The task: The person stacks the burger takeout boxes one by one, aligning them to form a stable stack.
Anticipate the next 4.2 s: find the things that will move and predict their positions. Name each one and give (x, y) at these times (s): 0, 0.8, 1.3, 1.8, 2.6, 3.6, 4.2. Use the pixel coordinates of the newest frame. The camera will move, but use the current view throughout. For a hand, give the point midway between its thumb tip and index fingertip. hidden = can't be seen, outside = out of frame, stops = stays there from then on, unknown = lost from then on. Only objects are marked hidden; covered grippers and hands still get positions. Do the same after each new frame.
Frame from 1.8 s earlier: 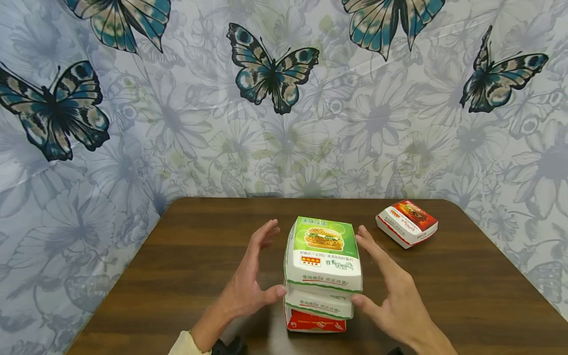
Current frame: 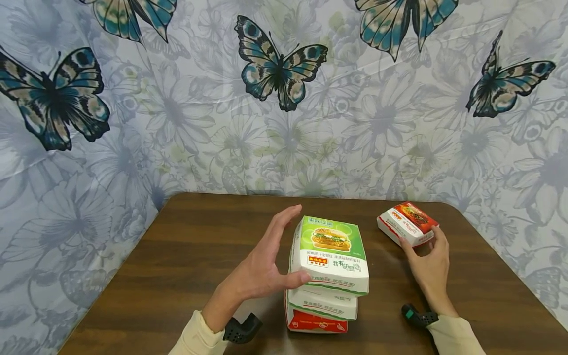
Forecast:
red and white burger box: (407, 224) (406, 224) (406, 223) (406, 223) (406, 222) (398, 208) (393, 196)
right hand: (421, 233) (417, 228) (415, 227) (416, 229) (415, 227) (409, 210) (404, 201)

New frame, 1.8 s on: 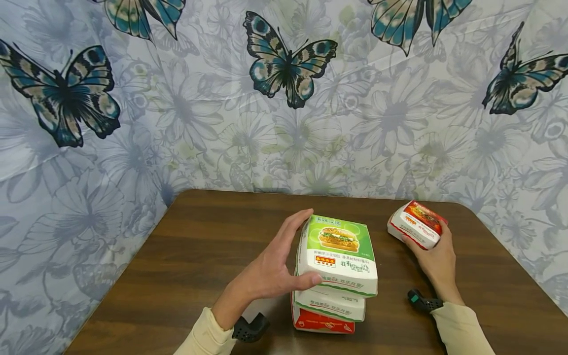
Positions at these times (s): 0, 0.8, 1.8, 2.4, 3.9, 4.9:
green and white burger box: (338, 254) (337, 255) (338, 255) (338, 255) (338, 254) (336, 267)
red and white burger box: (417, 224) (417, 223) (409, 208) (404, 195) (384, 202) (353, 222)
right hand: (427, 230) (426, 227) (420, 210) (415, 201) (394, 212) (365, 234)

